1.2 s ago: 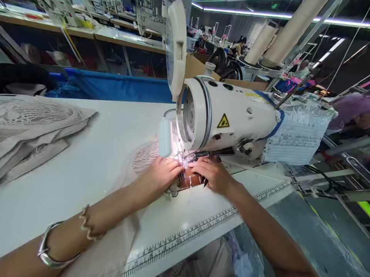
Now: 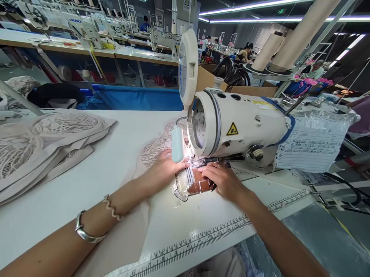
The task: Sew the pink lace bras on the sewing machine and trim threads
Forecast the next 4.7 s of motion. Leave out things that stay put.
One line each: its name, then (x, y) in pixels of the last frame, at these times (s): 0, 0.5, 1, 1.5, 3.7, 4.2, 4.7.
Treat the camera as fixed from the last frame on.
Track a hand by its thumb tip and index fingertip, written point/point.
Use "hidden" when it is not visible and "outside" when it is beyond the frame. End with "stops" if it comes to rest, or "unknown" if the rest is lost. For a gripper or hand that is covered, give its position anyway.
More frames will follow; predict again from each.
pink lace bra: (40, 137) (40, 137) outside (160, 262) (169, 230) (203, 230) (200, 210)
thread snips: (213, 186) (221, 198) (217, 225) outside (181, 234) (221, 215) (206, 171)
left hand: (182, 167)/(190, 169) (100, 153)/(96, 141) outside (102, 213)/(113, 184) (138, 178)/(140, 169) (196, 218)/(208, 204) (192, 186)/(197, 184)
right hand: (216, 174)/(202, 179) (227, 193)/(212, 195) (221, 215)/(201, 210) outside (182, 240)/(180, 235) (217, 227)/(222, 223) (203, 171)/(203, 174)

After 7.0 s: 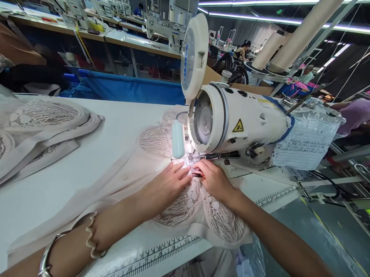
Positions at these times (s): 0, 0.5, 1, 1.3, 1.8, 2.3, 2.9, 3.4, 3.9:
pink lace bra: (201, 202) (195, 202) (198, 198) (197, 195) (195, 189) (197, 185) (198, 187) (199, 181) (199, 181)
thread snips: (198, 175) (210, 187) (208, 186) (204, 181) (202, 178) (205, 177) (212, 184) (207, 176) (213, 183)
left hand: (180, 182)/(190, 180) (186, 191)/(192, 186) (192, 195)/(195, 188) (192, 192)/(192, 188) (193, 193)/(189, 182) (192, 191)/(192, 175) (193, 189)/(192, 181) (193, 184)/(190, 175) (193, 185)/(193, 176)
right hand: (201, 173)/(192, 171) (204, 182)/(204, 183) (212, 186)/(198, 171) (208, 182)/(193, 167) (208, 176)/(192, 167) (206, 169)/(193, 169) (220, 182)/(196, 172) (212, 172)/(194, 166) (211, 173)/(198, 173)

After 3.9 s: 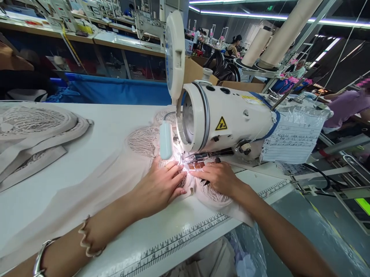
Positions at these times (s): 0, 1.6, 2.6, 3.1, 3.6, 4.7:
pink lace bra: (146, 138) (24, 121) outside hidden hidden hidden
pink lace bra: (192, 181) (187, 173) stops
thread snips: (206, 182) (133, 201) (167, 261) outside outside outside
left hand: (185, 185)/(186, 176) outside/(12, 68) unknown
right hand: (204, 171)/(191, 172) (132, 173)/(127, 210) (139, 196)/(136, 226) outside unknown

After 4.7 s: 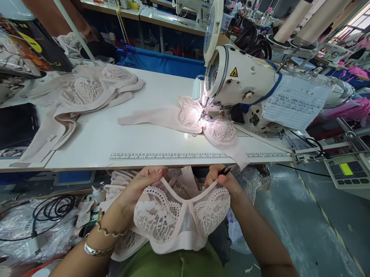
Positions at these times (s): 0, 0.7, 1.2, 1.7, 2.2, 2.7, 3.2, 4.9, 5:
pink lace bra: (184, 215) (184, 215) (185, 214) (187, 213) (184, 217) (191, 216) (191, 218) hidden outside
thread snips: (224, 172) (226, 172) (226, 173) (227, 174) (217, 181) (216, 195) (214, 192) hidden hidden
left hand: (163, 170)/(150, 184) (164, 170)/(148, 184) (164, 170)/(149, 186) (165, 169)/(152, 184) (174, 171)/(158, 187) (179, 172)/(161, 185) (179, 174)/(160, 185) unknown
right hand: (222, 178)/(220, 183) (223, 181)/(221, 184) (223, 183)/(222, 184) (226, 183)/(223, 184) (209, 195)/(207, 195) (203, 208)/(202, 211) (201, 205)/(200, 209) (194, 187)/(195, 193) (195, 185)/(196, 191)

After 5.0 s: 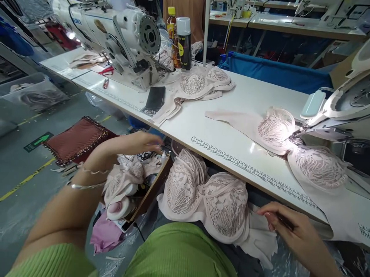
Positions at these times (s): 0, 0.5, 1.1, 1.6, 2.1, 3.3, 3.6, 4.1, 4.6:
pink lace bra: (292, 148) (293, 145) (286, 151) (287, 149) (285, 145) (288, 147) (285, 146) (280, 145) (279, 145)
thread snips: hidden (333, 173) (312, 157) (303, 160) (299, 160) (301, 158) (299, 158) (295, 157) (295, 157)
left hand: (161, 147)/(164, 148) (280, 151)/(284, 155) (278, 145)/(286, 150) (275, 139)/(288, 144) (279, 133)/(286, 142) (289, 149)/(295, 145) (282, 143)/(295, 143) (278, 135)/(290, 140) (291, 141)/(296, 147)
right hand: (265, 210)/(258, 216) (323, 166)/(313, 164) (314, 156)/(304, 150) (313, 159)/(291, 147) (311, 160)/(292, 150) (311, 159)/(292, 146) (309, 158)/(291, 146) (306, 157)/(290, 147) (304, 159)/(289, 146)

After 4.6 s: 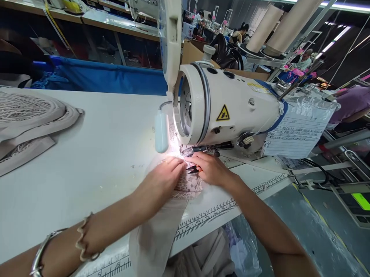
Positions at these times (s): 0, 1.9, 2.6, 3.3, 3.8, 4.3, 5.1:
pink lace bra: (176, 168) (165, 157) (163, 158) (161, 154) (159, 153) (153, 145) (148, 130)
thread snips: (193, 169) (199, 176) (200, 176) (200, 175) (203, 176) (202, 173) (205, 185)
left hand: (177, 169)/(186, 167) (172, 167)/(182, 169) (184, 181)/(170, 194) (175, 171)/(182, 170) (170, 174)/(186, 168) (167, 162)/(181, 162) (61, 137)/(34, 122)
right hand: (200, 166)/(184, 161) (196, 163)/(185, 167) (194, 165)/(187, 170) (194, 164)/(186, 167) (194, 167)/(191, 173) (202, 162)/(191, 168) (210, 179)/(197, 185)

